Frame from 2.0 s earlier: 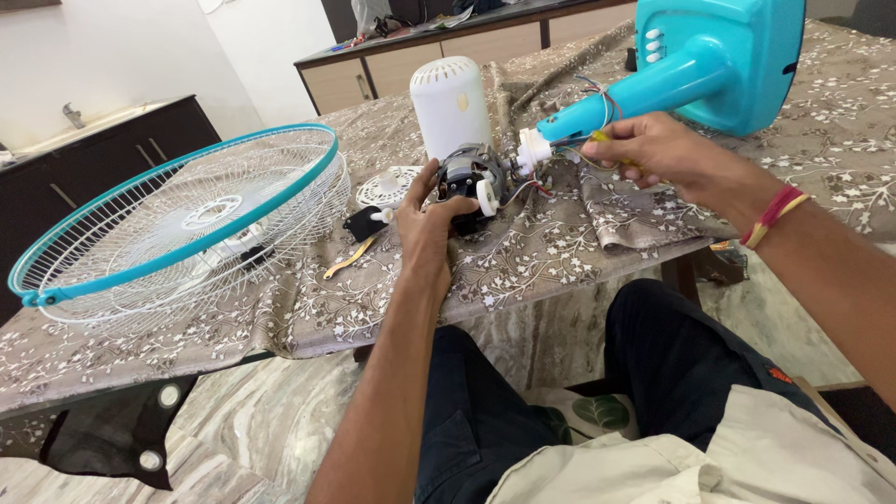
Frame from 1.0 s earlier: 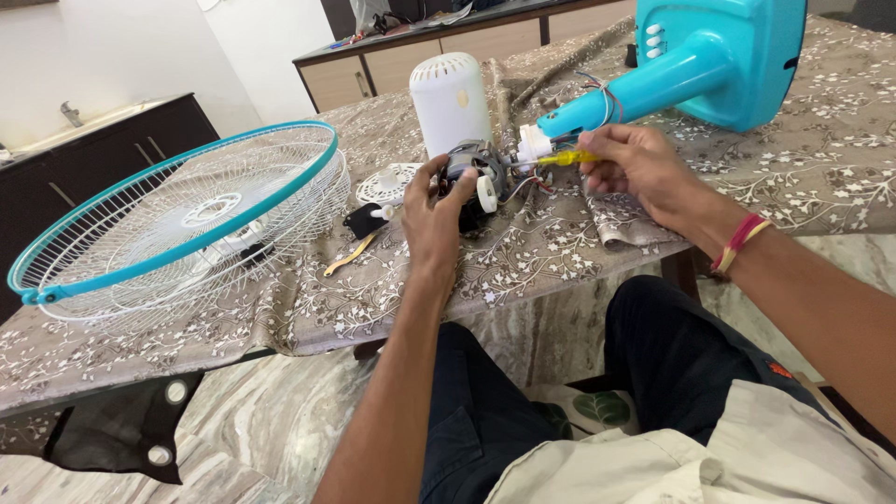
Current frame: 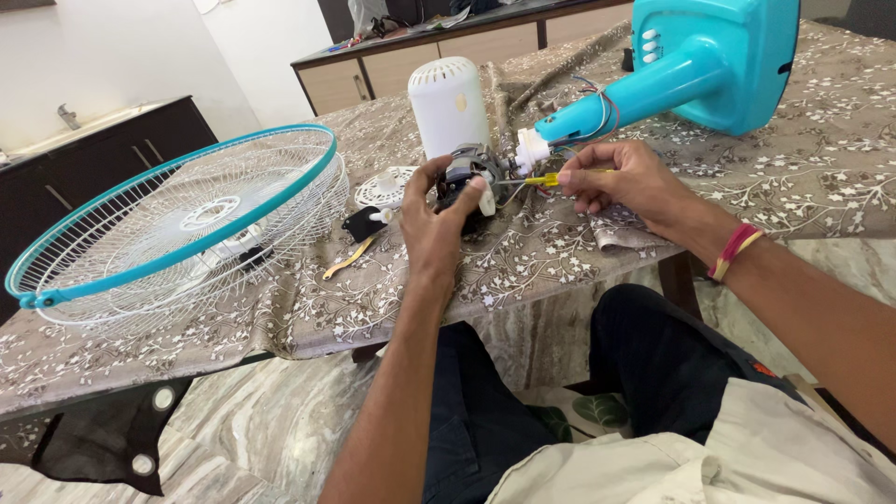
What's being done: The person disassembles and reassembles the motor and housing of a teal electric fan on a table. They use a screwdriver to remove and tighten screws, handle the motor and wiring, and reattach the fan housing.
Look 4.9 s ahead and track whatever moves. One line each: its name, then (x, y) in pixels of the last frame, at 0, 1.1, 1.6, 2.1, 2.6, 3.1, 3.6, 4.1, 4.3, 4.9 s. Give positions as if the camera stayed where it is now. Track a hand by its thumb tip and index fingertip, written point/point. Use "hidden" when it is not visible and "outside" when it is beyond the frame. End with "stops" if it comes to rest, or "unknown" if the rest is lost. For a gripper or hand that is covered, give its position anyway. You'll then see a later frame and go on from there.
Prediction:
yellow screwdriver: (546, 179) (568, 188) (571, 190) hidden hidden hidden hidden hidden hidden hidden
black gearbox cover: (363, 223) (373, 217) (398, 191) (436, 186) (485, 178) (501, 177) (504, 179) (513, 182) (512, 181) (519, 163)
white oscillation knob: (381, 216) (386, 214) (423, 197) (477, 170) (507, 158) (522, 156) (520, 170) (524, 168) (523, 169) (533, 152)
white plastic gear shaft: hidden hidden hidden hidden hidden hidden hidden (500, 173) (499, 173) (491, 155)
small round white gear: hidden hidden hidden hidden hidden (483, 172) (486, 174) (485, 173) (481, 175) (360, 220)
left hand: (481, 186)/(447, 162) (380, 239)/(352, 184) (391, 189)/(397, 184) (464, 164)/(464, 152) (461, 166)/(460, 153) (486, 179)/(475, 161) (487, 177)/(481, 165) (505, 183)/(484, 154) (496, 177)/(480, 159) (363, 233)/(353, 216)
right hand: (566, 177)/(569, 183) (562, 212)/(569, 189) (562, 172)/(564, 165) (490, 167)/(484, 167) (508, 163)/(499, 154) (514, 164)/(514, 153) (517, 161)/(532, 174) (528, 161)/(526, 179) (524, 162)/(527, 180) (538, 146)/(538, 161)

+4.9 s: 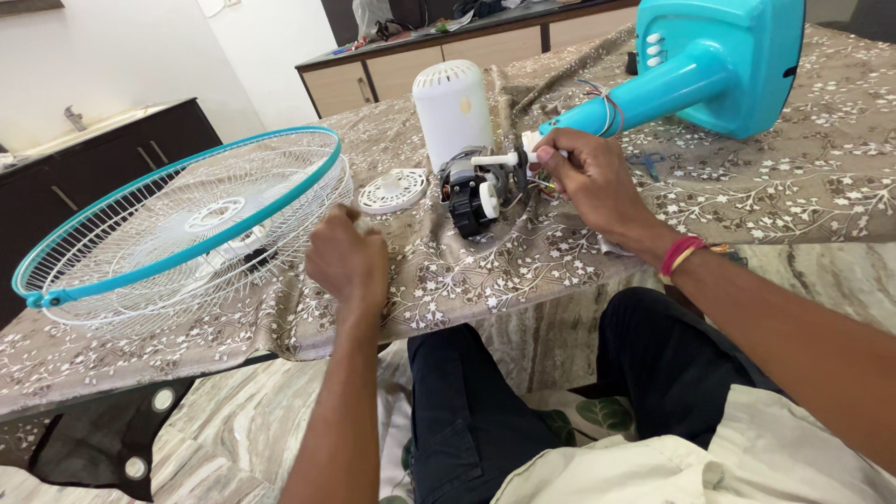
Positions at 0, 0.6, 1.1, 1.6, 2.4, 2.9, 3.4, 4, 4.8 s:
black gearbox cover: (521, 168) (512, 176) (505, 187) (498, 181) (497, 161) (489, 153) (491, 164) stops
white oscillation knob: (535, 157) (526, 169) (516, 176) (506, 171) (514, 150) (514, 148) (526, 138) (529, 141) (513, 157)
left hand: (365, 237)/(355, 220) (460, 179)/(454, 173) (503, 199)/(487, 176) (483, 172)/(476, 196) (474, 164)/(473, 169) (483, 164)/(475, 175) (474, 171)/(471, 174) (479, 177)/(477, 176) (482, 173)/(477, 179)
right hand: (540, 150)/(540, 166) (530, 162)/(530, 177) (514, 185)/(524, 181) (516, 178)/(501, 163) (502, 129)/(527, 166) (509, 123)/(536, 163) (504, 151)/(521, 165) (510, 155)/(507, 148) (498, 138)/(516, 166)

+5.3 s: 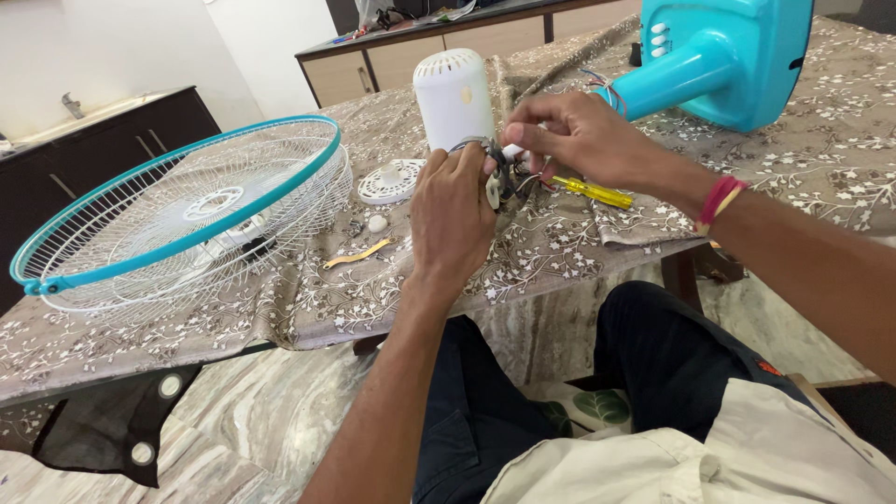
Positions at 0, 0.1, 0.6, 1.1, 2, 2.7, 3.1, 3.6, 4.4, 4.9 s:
black gearbox cover: (497, 160) (496, 158) (496, 158) (495, 157) (498, 160) (503, 165) (521, 155) (488, 180) (416, 208) (413, 213)
white oscillation knob: (514, 150) (524, 143) (524, 143) (525, 142) (529, 144) (535, 122) (553, 108) (522, 119) (517, 146) (485, 169)
small round white gear: (377, 223) (377, 223) (377, 223) (377, 223) (377, 223) (377, 223) (377, 223) (377, 223) (351, 251) (341, 262)
left hand: (485, 165)/(480, 174) (485, 163)/(478, 176) (486, 164)/(479, 172) (483, 169)/(478, 174) (487, 167)/(481, 177) (491, 180)/(484, 184) (433, 164)/(451, 188) (460, 169)/(468, 179) (402, 191)/(391, 191) (376, 215)/(376, 217)
right hand: (510, 140)/(509, 142) (514, 157)/(514, 138) (512, 159)/(517, 140) (514, 155)/(519, 141) (518, 156)/(523, 151) (505, 187)/(524, 145) (510, 170)/(548, 131) (477, 160)/(523, 147) (485, 169)/(509, 171) (489, 186)/(483, 194)

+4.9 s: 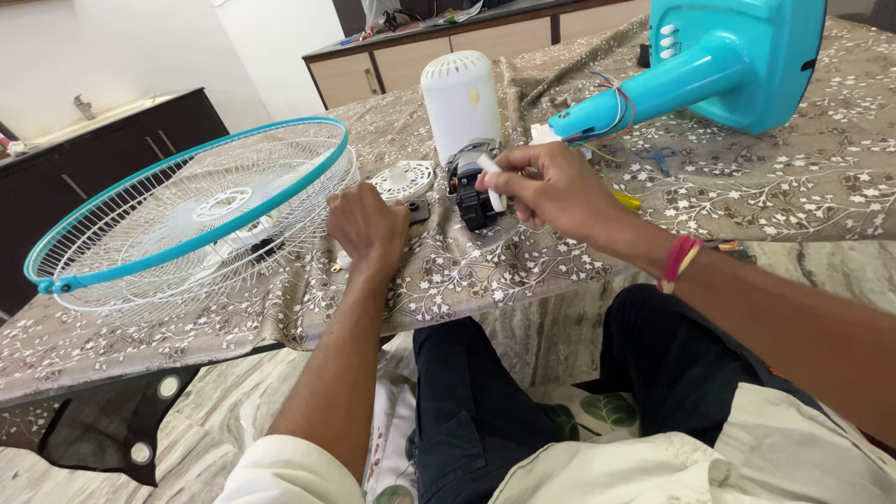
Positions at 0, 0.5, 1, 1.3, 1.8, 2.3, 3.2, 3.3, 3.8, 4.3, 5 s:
teal fan base with neck: (717, 66) (717, 66) (717, 66) (717, 66) (714, 61) (705, 58) (717, 34) (711, 37) (685, 47) (672, 56) (693, 51)
fan motor: (476, 185) (476, 185) (476, 185) (476, 185) (485, 171) (482, 173) (460, 175) (455, 188) (458, 193) (441, 197) (441, 197)
white oscillation knob: (490, 167) (490, 176) (375, 210) (374, 217) (372, 230) stops
left hand: (380, 212)/(380, 214) (484, 171)/(476, 174) (366, 217)/(365, 208) (383, 212)/(381, 205) (515, 199)/(447, 140) (488, 216)/(457, 149) (426, 113)/(426, 161) (427, 126)/(430, 175) (424, 142)/(401, 189) (576, 143)/(541, 115) (574, 149)/(526, 139)
right hand: (493, 183)/(488, 192) (483, 192)/(504, 170) (510, 185)/(519, 170) (565, 150)/(574, 138) (664, 92)/(666, 92) (653, 90)/(650, 75) (650, 24)/(668, 43) (637, 42)/(652, 61) (624, 55)/(635, 82) (620, 61)/(630, 92) (618, 217)/(616, 207)

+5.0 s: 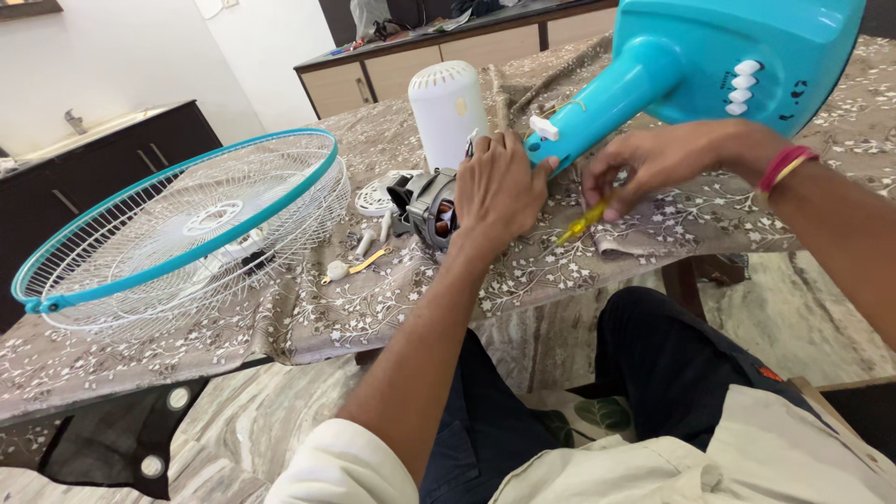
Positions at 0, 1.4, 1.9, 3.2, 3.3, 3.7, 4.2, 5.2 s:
yellow screwdriver: (585, 221) (522, 95) (521, 99) (516, 101) (512, 103) (521, 97) (527, 93) (530, 98)
teal fan base with neck: (665, 67) (675, 67) (677, 71) (673, 65) (670, 65) (680, 61) (683, 62) (677, 68)
right hand: (602, 225)/(601, 215) (518, 77)/(539, 53) (521, 79)/(520, 47) (526, 93)/(511, 62) (530, 101)/(507, 71) (517, 106)/(514, 59) (532, 99)/(527, 57) (553, 82)/(543, 40)

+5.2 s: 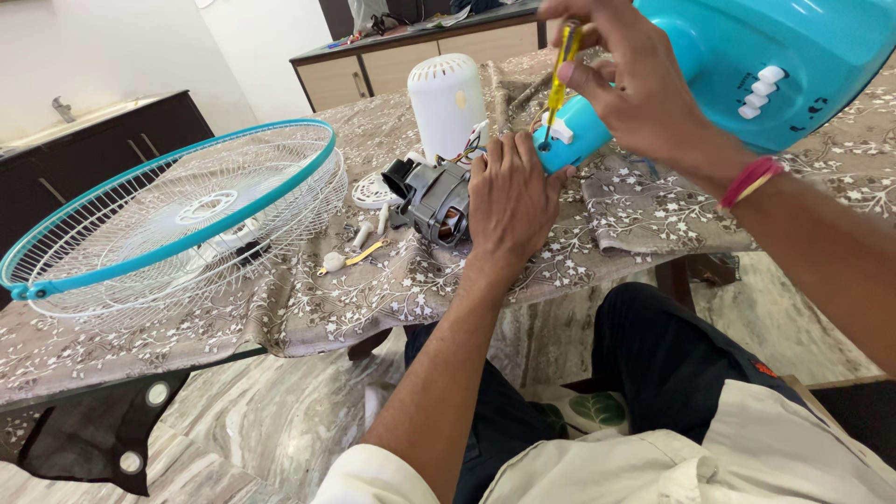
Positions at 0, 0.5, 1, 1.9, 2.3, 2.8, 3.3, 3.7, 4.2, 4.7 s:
yellow screwdriver: (561, 77) (557, 77) (560, 83) (552, 85) (548, 77) (535, 89) (574, 139) (602, 175) (624, 135) (597, 79)
teal fan base with neck: (696, 60) (707, 55) (704, 57) (692, 64) (689, 59) (674, 64) (660, 71) (663, 73) (665, 69) (714, 56)
left hand: (574, 167)/(525, 152) (576, 167)/(526, 142) (574, 169)/(525, 148) (544, 180)/(520, 148) (535, 173)/(528, 155) (541, 183)/(517, 167) (555, 167)/(550, 147) (550, 152)/(536, 161) (535, 157)/(532, 155) (534, 164)/(527, 161)
right hand: (568, 72)/(560, 28) (545, 77)/(548, 31) (539, 77)/(542, 42) (550, 75)/(535, 45) (539, 69)/(532, 34) (545, 37)/(524, 28) (536, 110)/(525, 112) (576, 70)/(583, 139) (589, 137)/(596, 133) (578, 102)/(591, 76)

